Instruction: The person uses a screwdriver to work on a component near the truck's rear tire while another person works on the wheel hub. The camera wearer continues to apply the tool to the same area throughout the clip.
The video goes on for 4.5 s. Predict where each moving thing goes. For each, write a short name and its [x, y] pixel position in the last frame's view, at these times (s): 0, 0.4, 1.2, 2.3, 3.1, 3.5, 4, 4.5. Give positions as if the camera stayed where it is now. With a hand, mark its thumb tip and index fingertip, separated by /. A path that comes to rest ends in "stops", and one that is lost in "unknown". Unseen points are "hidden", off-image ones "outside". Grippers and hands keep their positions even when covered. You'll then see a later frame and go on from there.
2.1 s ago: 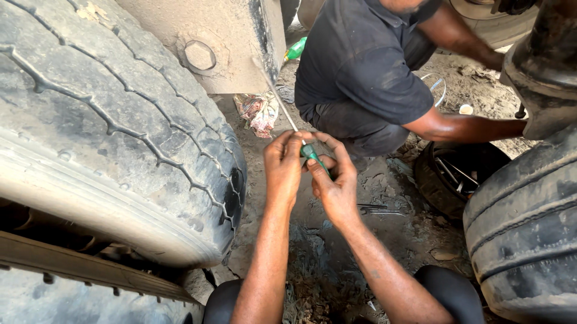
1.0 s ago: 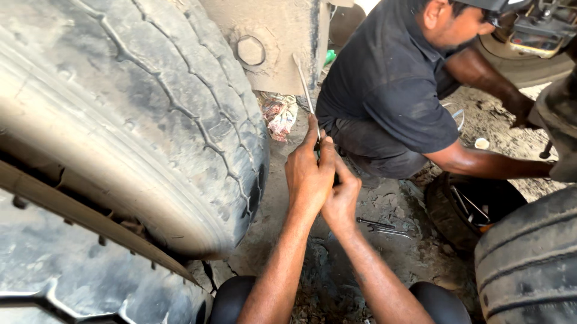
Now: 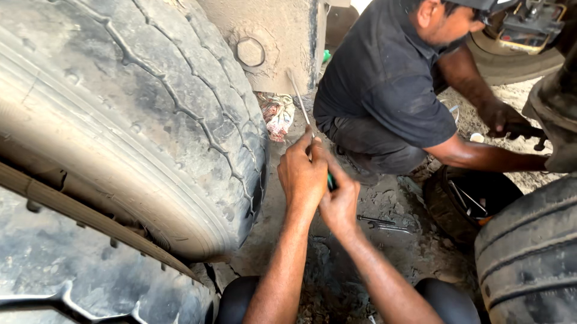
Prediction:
green-handled screwdriver: [311, 131] [312, 133] [330, 129] [324, 132] [327, 134] [328, 131] [329, 136] [335, 138]
left hand: [317, 140]/[309, 127] [315, 142]/[311, 133] [333, 135]/[331, 122] [329, 136]/[338, 136] [328, 134]/[345, 146] [330, 135]/[349, 146] [336, 132]/[353, 147] [339, 133]/[355, 150]
right hand: [320, 173]/[325, 147] [325, 171]/[329, 149] [347, 162]/[350, 151] [347, 161]/[349, 149] [345, 159]/[348, 147] [346, 160]/[349, 147] [347, 158]/[349, 147] [350, 159]/[353, 147]

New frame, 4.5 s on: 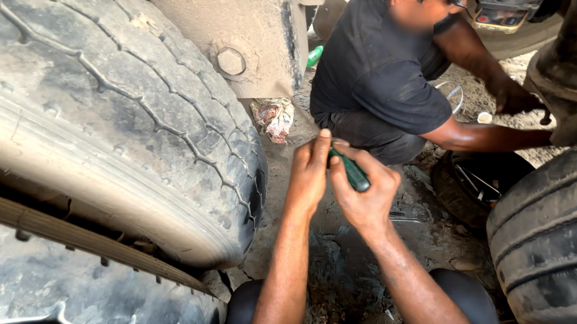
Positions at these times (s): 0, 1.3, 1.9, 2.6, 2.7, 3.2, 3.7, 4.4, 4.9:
green-handled screwdriver: [320, 137] [294, 132] [299, 127] [302, 125] [304, 124] [298, 131] [299, 129] [296, 127] [290, 134]
left hand: [324, 131]/[344, 145] [290, 135]/[294, 126] [284, 134]/[272, 126] stops
right hand: [337, 156]/[338, 143] [312, 166]/[319, 170] [314, 162]/[322, 171] [316, 160]/[323, 170] [314, 162]/[321, 169] [315, 160]/[322, 170] [311, 164]/[317, 173] [312, 164]/[316, 168] [310, 164]/[313, 169]

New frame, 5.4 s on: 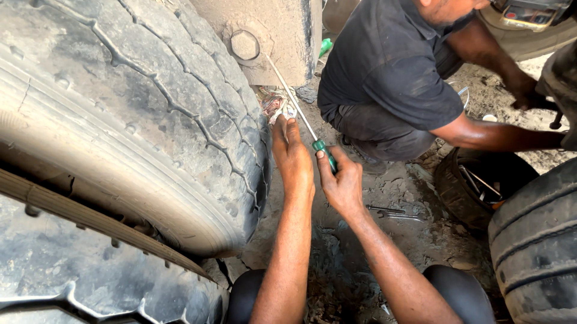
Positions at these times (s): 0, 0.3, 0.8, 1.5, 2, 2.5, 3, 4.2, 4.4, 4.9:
green-handled screwdriver: [304, 119] [299, 128] [299, 121] [300, 123] [295, 121] [295, 120] [294, 123] [291, 125] [294, 119] [297, 141]
left hand: [288, 122]/[280, 116] [287, 122]/[280, 116] [303, 121]/[290, 113] [306, 123]/[292, 113] [298, 124]/[287, 113] [300, 121]/[287, 109] [301, 122]/[289, 109] [305, 123]/[282, 110] [310, 122]/[283, 106] [301, 127]/[277, 120]
right hand: [320, 154]/[322, 162] [316, 155]/[319, 164] [318, 152]/[320, 165] [321, 151]/[312, 168] [316, 152]/[309, 169] [318, 149]/[312, 165] [316, 151]/[308, 168] [310, 156]/[303, 162] [311, 158]/[309, 157] [301, 171]/[305, 164]

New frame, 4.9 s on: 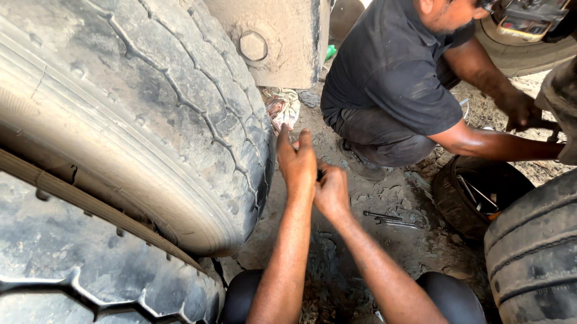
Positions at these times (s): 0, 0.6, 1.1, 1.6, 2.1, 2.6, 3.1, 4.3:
green-handled screwdriver: [302, 144] [294, 120] [298, 123] [301, 117] [291, 134] [293, 126] [301, 125] [303, 127]
left hand: [307, 130]/[283, 123] [311, 127]/[287, 110] [311, 128]/[286, 121] [306, 127]/[280, 123] [304, 126]/[278, 122] [303, 126]/[278, 122] [304, 126]/[280, 122] [312, 127]/[295, 118]
right hand: [304, 174]/[308, 167] [312, 166]/[319, 156] [313, 167]/[320, 159] [311, 168]/[317, 161] [309, 170]/[316, 160] [308, 172]/[315, 162] [313, 168]/[321, 163] [315, 165]/[324, 151]

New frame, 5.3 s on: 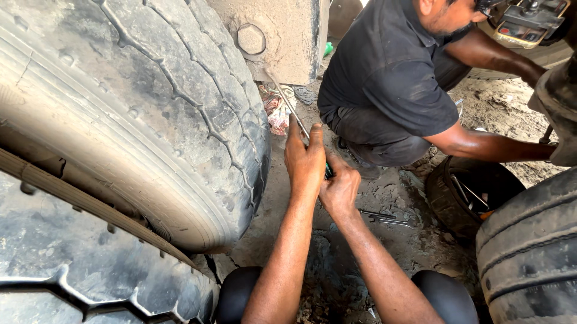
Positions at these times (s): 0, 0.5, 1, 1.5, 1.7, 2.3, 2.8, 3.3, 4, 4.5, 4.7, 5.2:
right hand: [313, 164]/[325, 146] [315, 162]/[325, 146] [315, 163]/[323, 149] [317, 162]/[325, 147] [317, 162]/[325, 148] [318, 163]/[323, 149] [320, 169]/[326, 153] [319, 170]/[325, 169] [313, 165]/[325, 146] stops

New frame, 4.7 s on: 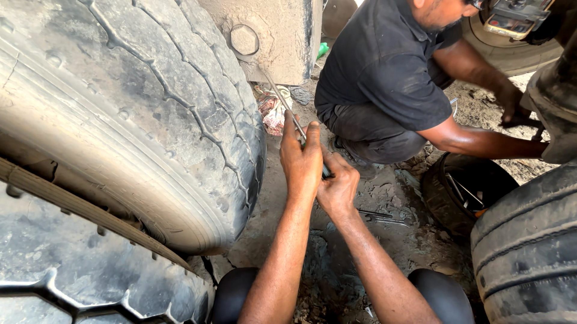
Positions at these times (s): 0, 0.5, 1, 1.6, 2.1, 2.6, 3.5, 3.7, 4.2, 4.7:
green-handled screwdriver: [297, 123] [299, 125] [299, 124] [298, 124] [297, 121] [302, 122] [302, 108] [301, 110] [300, 113] [297, 117]
left hand: [315, 125]/[287, 111] [316, 125]/[289, 112] [315, 125]/[288, 110] [313, 125]/[287, 111] [314, 125]/[289, 111] [317, 124]/[292, 106] [319, 123]/[304, 107] [315, 125]/[304, 112] [310, 125]/[298, 111] [306, 127]/[292, 109]
right hand: [309, 165]/[320, 144] [309, 164]/[321, 143] [307, 165]/[318, 143] [307, 165]/[318, 143] [307, 164]/[320, 142] [309, 161]/[321, 138] [325, 147]/[313, 151] [323, 150]/[313, 159] [323, 150]/[313, 159] [316, 150]/[312, 144]

